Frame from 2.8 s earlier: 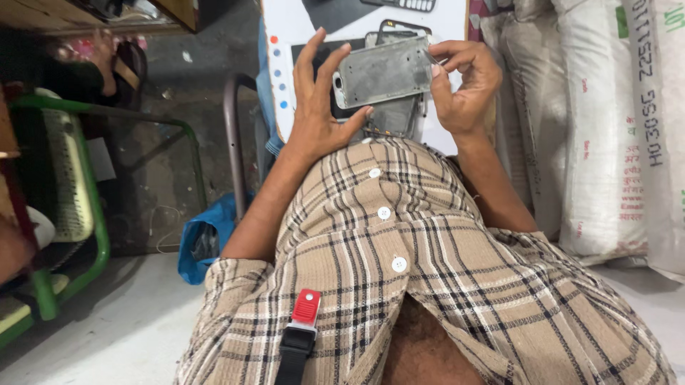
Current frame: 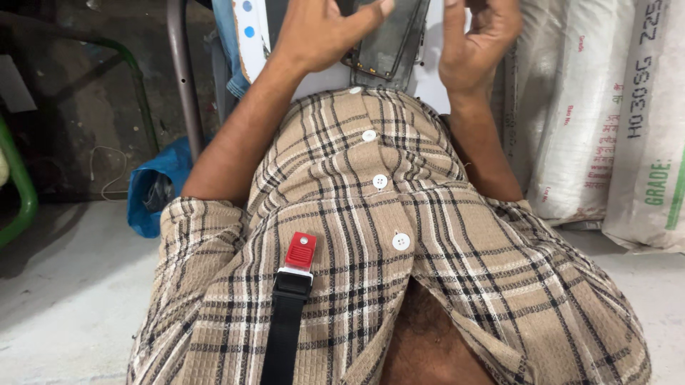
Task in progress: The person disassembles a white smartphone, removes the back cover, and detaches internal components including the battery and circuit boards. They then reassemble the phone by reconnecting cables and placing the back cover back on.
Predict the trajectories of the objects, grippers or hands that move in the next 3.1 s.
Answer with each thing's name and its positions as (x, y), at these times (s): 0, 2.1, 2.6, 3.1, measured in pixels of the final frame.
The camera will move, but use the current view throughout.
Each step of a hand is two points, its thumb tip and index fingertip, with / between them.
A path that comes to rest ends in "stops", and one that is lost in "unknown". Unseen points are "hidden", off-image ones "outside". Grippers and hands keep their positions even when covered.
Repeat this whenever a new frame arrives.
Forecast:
white smartphone screen and frame assembly: hidden (324, 33) (314, 23) (301, 13)
left hand: (382, 3)/(362, 6) outside/(331, 12) outside/(334, 4) outside

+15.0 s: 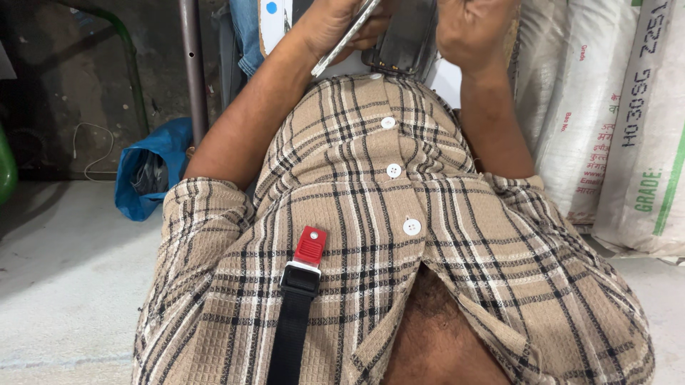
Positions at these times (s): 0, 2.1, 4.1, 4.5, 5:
white smartphone screen and frame assembly: (352, 28) (352, 31) (364, 21) (372, 4) (370, 14)
left hand: outside/(369, 14) (384, 2)/(374, 27) outside outside outside
right hand: outside/(444, 3) (458, 6)/(461, 19) outside outside outside

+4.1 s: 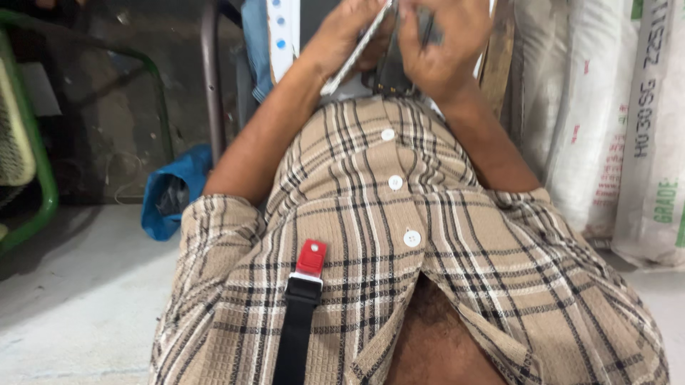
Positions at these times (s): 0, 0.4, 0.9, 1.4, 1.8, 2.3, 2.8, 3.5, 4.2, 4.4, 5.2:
white smartphone screen and frame assembly: (360, 46) (366, 31) (365, 39) (363, 46) (360, 41) (362, 44) (366, 47) (365, 48) (359, 45) (357, 43) (362, 48)
left hand: outside/(383, 19) outside (378, 5)/outside (376, 10)/outside outside outside (377, 3)/outside (378, 5)/outside (373, 31)/outside (371, 18)/outside (380, 29)/outside
right hand: (406, 7)/outside outside (398, 9)/(406, 2) (391, 24)/(399, 17) (390, 30)/(395, 23) (394, 20)/(399, 13) (399, 3)/(406, 0) outside outside outside (398, 3)/outside

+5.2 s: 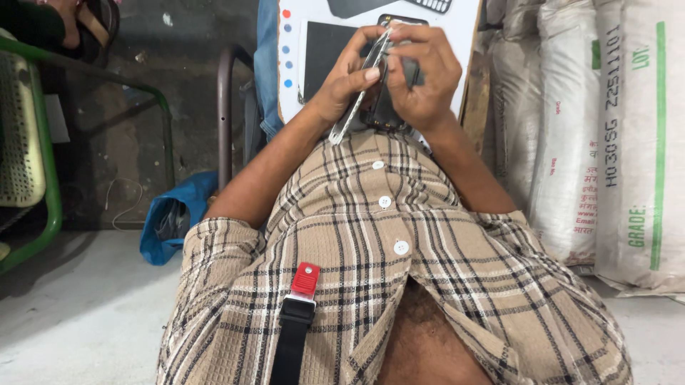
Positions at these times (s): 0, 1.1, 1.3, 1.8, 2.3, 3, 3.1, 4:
white smartphone screen and frame assembly: (361, 86) (359, 88) (358, 87) (362, 90) (354, 80) (358, 71) (359, 68) (358, 79)
left hand: (377, 70)/(388, 28) (375, 75)/(388, 37) (375, 74)/(387, 36) (376, 76)/(389, 39) (353, 48)/(394, 28) (337, 36)/(384, 25) (332, 38)/(380, 18) (357, 51)/(376, 31)
right hand: (393, 50)/(400, 47) (395, 51)/(398, 46) (395, 49)/(398, 45) (401, 46)/(403, 42) (420, 38)/(416, 35) (438, 27)/(439, 28) (428, 36)/(429, 34) (427, 46)/(432, 39)

